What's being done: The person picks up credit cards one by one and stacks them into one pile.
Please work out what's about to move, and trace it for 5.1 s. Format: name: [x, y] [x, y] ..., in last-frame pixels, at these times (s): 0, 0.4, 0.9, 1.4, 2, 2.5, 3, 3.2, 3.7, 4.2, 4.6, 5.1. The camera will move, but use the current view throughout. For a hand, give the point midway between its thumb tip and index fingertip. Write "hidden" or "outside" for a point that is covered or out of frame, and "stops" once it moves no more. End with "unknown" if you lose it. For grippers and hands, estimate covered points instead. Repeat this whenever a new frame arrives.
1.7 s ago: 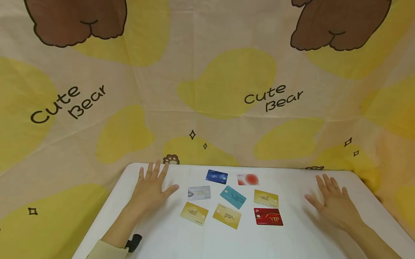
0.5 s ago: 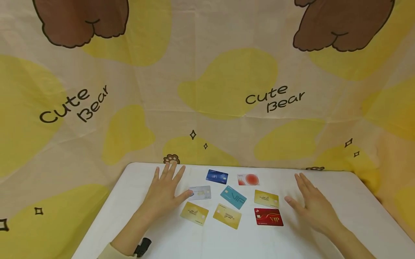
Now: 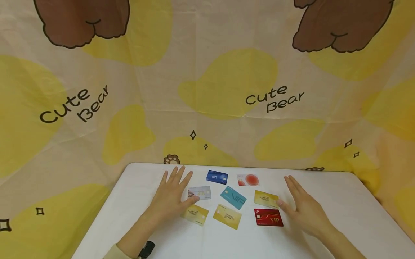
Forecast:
left hand: [192, 186] [199, 191] [205, 197] [211, 203] [216, 204] [217, 207] [216, 212] stops
right hand: [279, 189] [272, 192] [262, 197] [253, 205] [245, 213] [238, 219] [236, 220] [235, 221] [235, 221] [237, 219] stops

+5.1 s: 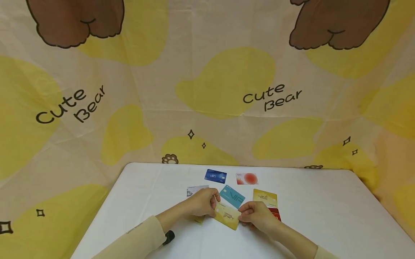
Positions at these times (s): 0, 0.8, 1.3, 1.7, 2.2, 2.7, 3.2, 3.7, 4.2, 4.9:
gold credit card: [227, 216] [231, 217] [233, 221] [235, 228] [237, 237] [238, 246] [237, 248] stops
left hand: [215, 211] [219, 210] [221, 216] [221, 224] [223, 233] [223, 241] [224, 243] [223, 245] [222, 246] [223, 228]
right hand: [236, 216] [241, 216] [244, 217] [245, 223] [246, 232] [246, 240] [246, 243] [246, 244] [245, 244] [251, 235]

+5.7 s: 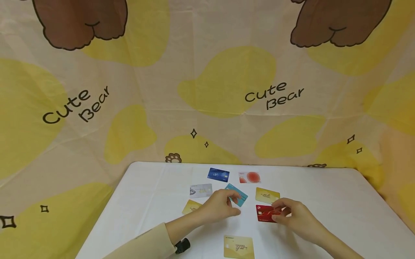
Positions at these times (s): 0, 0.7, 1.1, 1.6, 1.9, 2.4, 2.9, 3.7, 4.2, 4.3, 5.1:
left hand: [239, 208] [248, 204] [253, 202] [255, 205] [256, 209] [257, 213] [257, 214] [259, 210] [257, 209] [257, 209] [252, 212]
right hand: [270, 214] [279, 205] [282, 203] [283, 206] [281, 209] [278, 212] [277, 215] [280, 213] [280, 210] [280, 210] [276, 212]

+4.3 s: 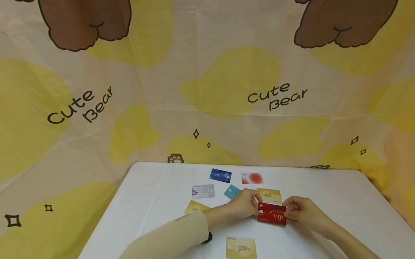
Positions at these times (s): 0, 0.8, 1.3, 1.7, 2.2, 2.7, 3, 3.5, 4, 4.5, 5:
red VIP card: [272, 214] [268, 216] [263, 218] [259, 218] [253, 222] [248, 227] [245, 232] [242, 237] [242, 243] [241, 246] [242, 248]
left hand: [260, 210] [255, 213] [249, 214] [245, 214] [239, 218] [233, 223] [231, 227] [228, 233] [227, 240] [228, 243] [228, 245]
right hand: [282, 212] [278, 213] [273, 215] [269, 215] [263, 219] [258, 223] [255, 227] [252, 233] [250, 238] [250, 242] [251, 244]

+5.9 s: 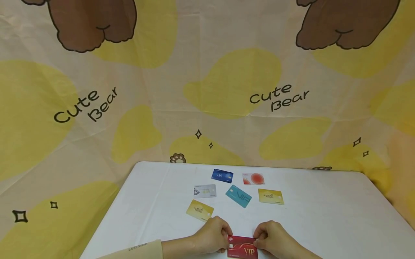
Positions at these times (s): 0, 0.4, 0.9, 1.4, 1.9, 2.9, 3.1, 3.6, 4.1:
left hand: [228, 245] [225, 237] [219, 220] [210, 206] [198, 196] [191, 201] [191, 204] [190, 210] [189, 210]
right hand: [252, 244] [251, 237] [249, 224] [241, 217] [233, 211] [219, 206] [216, 207] [213, 206] [210, 210]

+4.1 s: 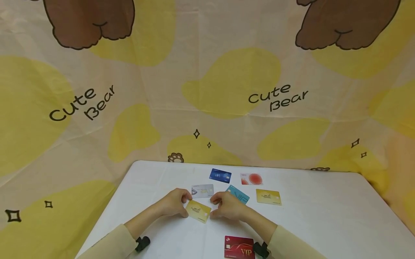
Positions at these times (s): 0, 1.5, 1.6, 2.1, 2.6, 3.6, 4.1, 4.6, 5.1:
gold credit card: [198, 211] [199, 209] [198, 210] [199, 207] [202, 207] [207, 213] [213, 219] [219, 227] [226, 233]
left hand: [187, 210] [187, 206] [187, 206] [188, 202] [191, 201] [201, 206] [207, 212] [213, 218] [219, 225]
right hand: [207, 210] [205, 209] [205, 210] [207, 205] [212, 204] [224, 209] [230, 213] [237, 219] [243, 226]

